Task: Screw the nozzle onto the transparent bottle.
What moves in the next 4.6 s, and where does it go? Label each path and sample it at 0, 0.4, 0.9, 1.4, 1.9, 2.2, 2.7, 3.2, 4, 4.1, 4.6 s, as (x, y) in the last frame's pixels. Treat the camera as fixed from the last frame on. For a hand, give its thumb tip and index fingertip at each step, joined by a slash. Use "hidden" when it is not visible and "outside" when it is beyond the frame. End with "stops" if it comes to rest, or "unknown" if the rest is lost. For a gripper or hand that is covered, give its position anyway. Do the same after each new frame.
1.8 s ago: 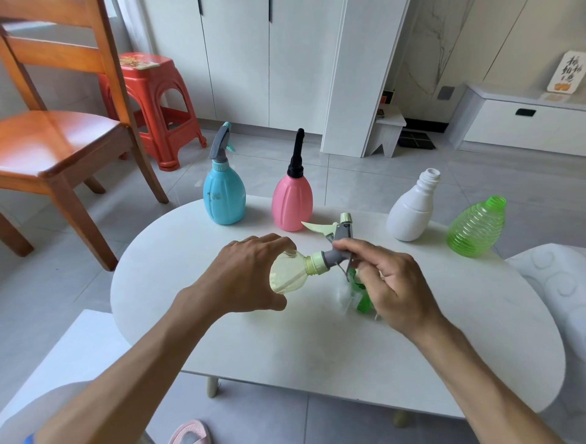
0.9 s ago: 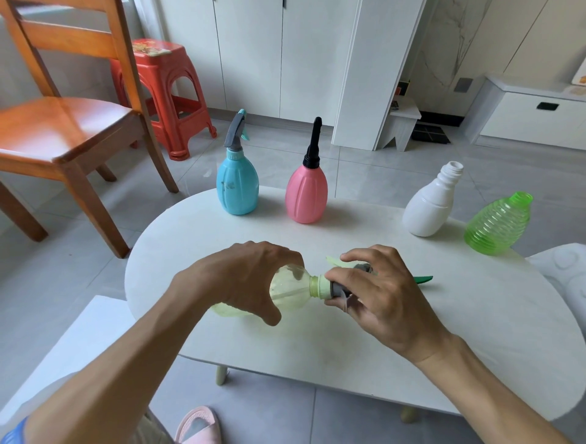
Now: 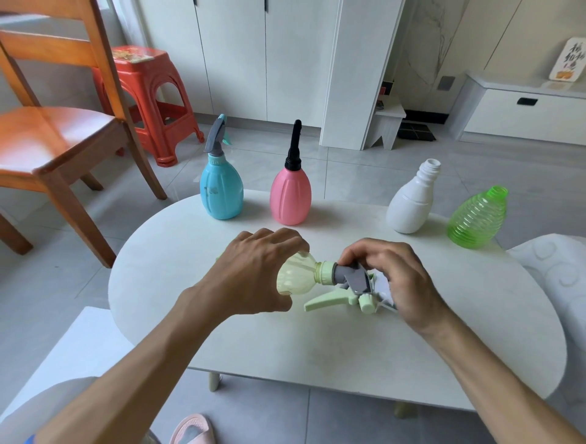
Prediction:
transparent pale yellow-green bottle: (284, 275) (287, 268) (315, 265) (331, 273) (329, 278) (327, 282) (330, 291) (341, 297) (326, 280) (326, 278) (357, 189)
grey and pale green spray nozzle: (354, 282) (361, 247) (367, 215) (373, 207) (380, 201) (367, 206) (360, 206) (365, 214) (350, 210) (348, 209) (383, 121)
left hand: (289, 302)/(304, 252) (296, 292)/(305, 243) (338, 288)/(324, 233) (363, 296)/(332, 242) (361, 295)/(343, 236) (356, 291)/(336, 253) (355, 296)/(344, 269) (364, 306)/(361, 259) (346, 292)/(346, 238) (346, 287)/(341, 236) (336, 246)/(297, 200)
right hand: (366, 264)/(342, 270) (344, 242)/(335, 265) (339, 236)/(330, 230) (353, 229)/(347, 224) (360, 231)/(345, 223) (349, 236)/(337, 231) (341, 230)/(329, 229) (351, 240)/(327, 229) (329, 237)/(323, 232) (326, 235)/(321, 229) (357, 154)/(366, 145)

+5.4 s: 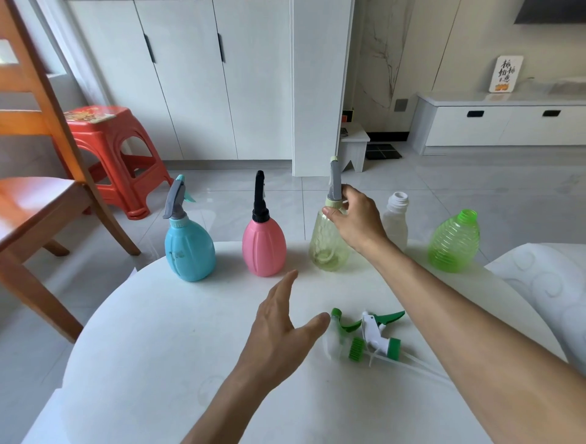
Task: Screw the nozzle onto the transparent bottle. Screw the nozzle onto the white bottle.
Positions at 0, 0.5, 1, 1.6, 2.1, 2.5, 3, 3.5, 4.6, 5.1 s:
white bottle: (395, 223) (395, 223) (395, 223) (380, 265) (305, 309) (297, 305) (273, 311) (278, 305) (328, 360) (319, 335)
translucent spray nozzle with green collar: (337, 339) (337, 339) (337, 339) (337, 339) (337, 339) (335, 333) (483, 256) (461, 257) (407, 264) (396, 274)
left hand: (324, 311)/(295, 264) (326, 314)/(301, 262) (321, 308)/(298, 260) (367, 339)/(328, 257) (318, 345)/(300, 278) (295, 343)/(285, 274) (274, 346)/(265, 280) (279, 345)/(271, 278) (335, 404)/(341, 326) (329, 382)/(320, 305)
right hand: (324, 207)/(330, 197) (324, 212)/(339, 187) (382, 230)/(414, 212) (381, 248)/(383, 242) (358, 338)/(352, 307) (338, 334)/(341, 323) (442, 251)/(436, 241) (419, 258)/(413, 250) (381, 285)/(350, 263) (349, 295)/(345, 271)

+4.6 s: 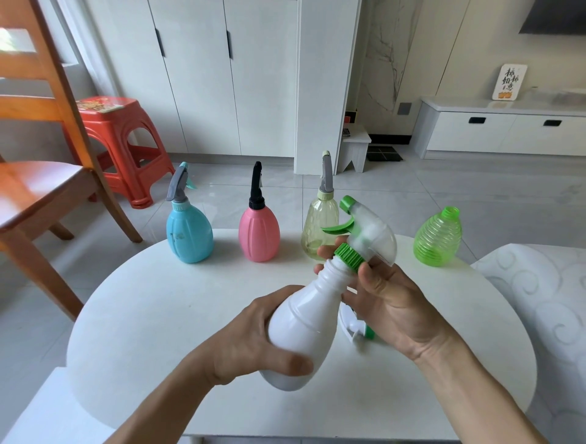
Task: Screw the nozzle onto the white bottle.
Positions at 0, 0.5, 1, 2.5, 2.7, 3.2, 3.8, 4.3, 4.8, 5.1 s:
white bottle: (305, 325) (300, 306) (288, 294) (275, 301) (293, 322) (308, 311) (305, 316) (309, 320) (310, 321) (315, 321)
translucent spray nozzle with green collar: (369, 235) (364, 248) (354, 248) (352, 273) (348, 238) (358, 249) (358, 248) (350, 237) (344, 235) (344, 234)
left hand: (308, 363)/(321, 300) (307, 348)/(303, 281) (289, 331)/(288, 268) (273, 337)/(285, 278) (298, 353)/(312, 296) (331, 353)/(303, 280) (319, 353)/(318, 290) (325, 349)/(322, 309) (327, 350)/(321, 309) (336, 348)/(326, 306)
right hand: (354, 261)/(330, 242) (328, 270)/(328, 253) (334, 258)/(339, 264) (346, 264)/(335, 255) (362, 253)/(328, 252) (334, 272)/(326, 266) (349, 265)/(321, 246) (346, 253)/(323, 242) (337, 256)/(320, 251) (338, 257)/(321, 253)

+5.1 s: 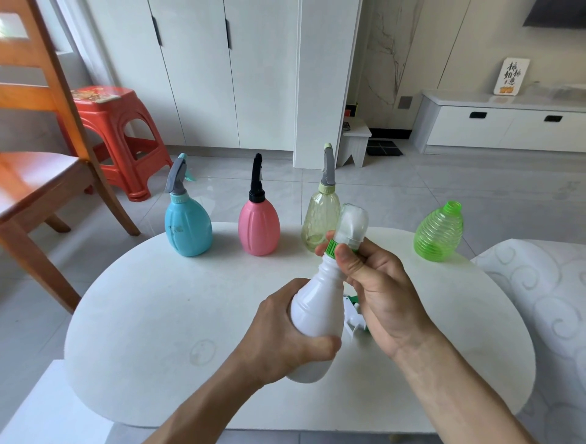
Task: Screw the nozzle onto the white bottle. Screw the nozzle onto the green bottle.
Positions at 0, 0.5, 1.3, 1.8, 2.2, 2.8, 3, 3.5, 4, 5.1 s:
white bottle: (317, 316) (321, 297) (382, 222) stops
translucent spray nozzle with green collar: (349, 227) (351, 217) (402, 168) stops
green ribbed bottle: (439, 233) (439, 233) (439, 233) (439, 233) (439, 233) (426, 233) (338, 290) (304, 294) (292, 294) (312, 298)
white spray nozzle with dark green trigger: (354, 316) (354, 316) (354, 316) (354, 316) (354, 316) (354, 316) (354, 316) (350, 314) (416, 217) (357, 239)
left hand: (338, 343)/(327, 300) (353, 324)/(330, 267) (335, 295)/(322, 255) (334, 297)/(324, 257) (333, 299)/(318, 251) (350, 315)/(328, 244) (360, 338)/(330, 242) (316, 325)/(306, 256) (300, 324)/(291, 254) (320, 333)/(315, 260)
right hand: (341, 251)/(323, 247) (319, 261)/(326, 247) (378, 201)/(394, 197) (375, 213)/(396, 197) (436, 218)/(470, 191) (431, 219)/(457, 205) (336, 290)/(352, 257) (361, 309)/(359, 298) (410, 234)/(418, 223) (362, 259)/(350, 243)

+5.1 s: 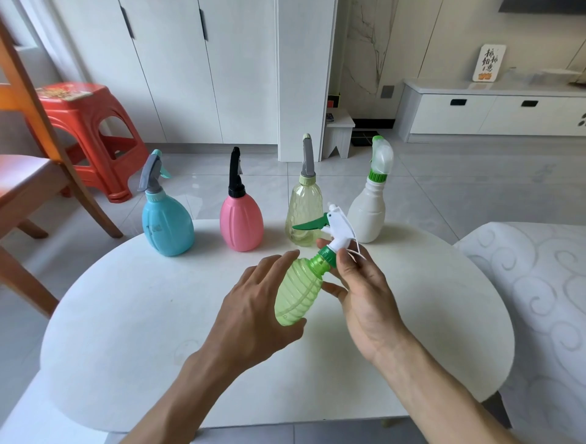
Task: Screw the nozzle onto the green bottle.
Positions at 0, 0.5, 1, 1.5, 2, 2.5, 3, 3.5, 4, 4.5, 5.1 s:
green ribbed bottle: (296, 291) (291, 293) (296, 298) (309, 299) (297, 290) (299, 287) (305, 294) (302, 290) (302, 289) (307, 293) (307, 280)
white spray nozzle with dark green trigger: (338, 230) (331, 228) (335, 232) (353, 247) (346, 246) (336, 227) (338, 235) (336, 234) (340, 234) (345, 243) (358, 224)
left hand: (304, 325)/(296, 253) (308, 330)/(298, 254) (315, 335)/(303, 259) (321, 336)/(315, 260) (298, 317)/(295, 251) (317, 324)/(305, 252) (321, 329)/(312, 259) (320, 326)/(310, 255) (318, 325)/(303, 253) (317, 324)/(305, 256) (328, 328)/(298, 233)
right hand: (343, 249)/(331, 234) (329, 248)/(318, 231) (330, 254)/(315, 243) (315, 253)/(321, 261) (317, 258)/(311, 260) (332, 246)/(310, 238) (319, 250)/(312, 248) (327, 247)/(313, 246) (324, 248)/(311, 247) (320, 252)/(312, 253) (344, 236)/(329, 230)

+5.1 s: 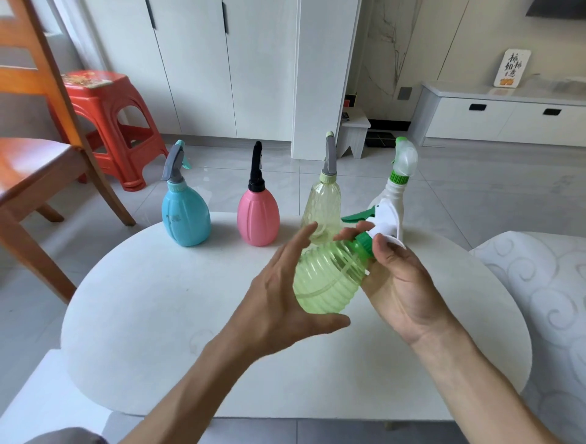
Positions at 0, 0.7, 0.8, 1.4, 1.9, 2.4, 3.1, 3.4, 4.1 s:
green ribbed bottle: (328, 277) (332, 291) (336, 298) (331, 297) (336, 297) (456, 234) (437, 223) stops
white spray nozzle with dark green trigger: (383, 224) (383, 225) (377, 228) (367, 232) (374, 232) (485, 170) (460, 175) stops
left hand: (348, 327)/(322, 230) (356, 340)/(312, 221) (355, 346)/(315, 228) (345, 337)/(311, 236) (355, 338)/(317, 230) (352, 312)/(330, 245) (346, 323)/(348, 266) stops
right hand: (369, 236)/(353, 229) (373, 241)/(353, 236) (371, 246)/(350, 241) (356, 253)/(341, 249) (360, 252)/(343, 248) (466, 186)/(471, 185) (445, 197)/(453, 189) (441, 202)/(454, 185) (434, 209)/(460, 186)

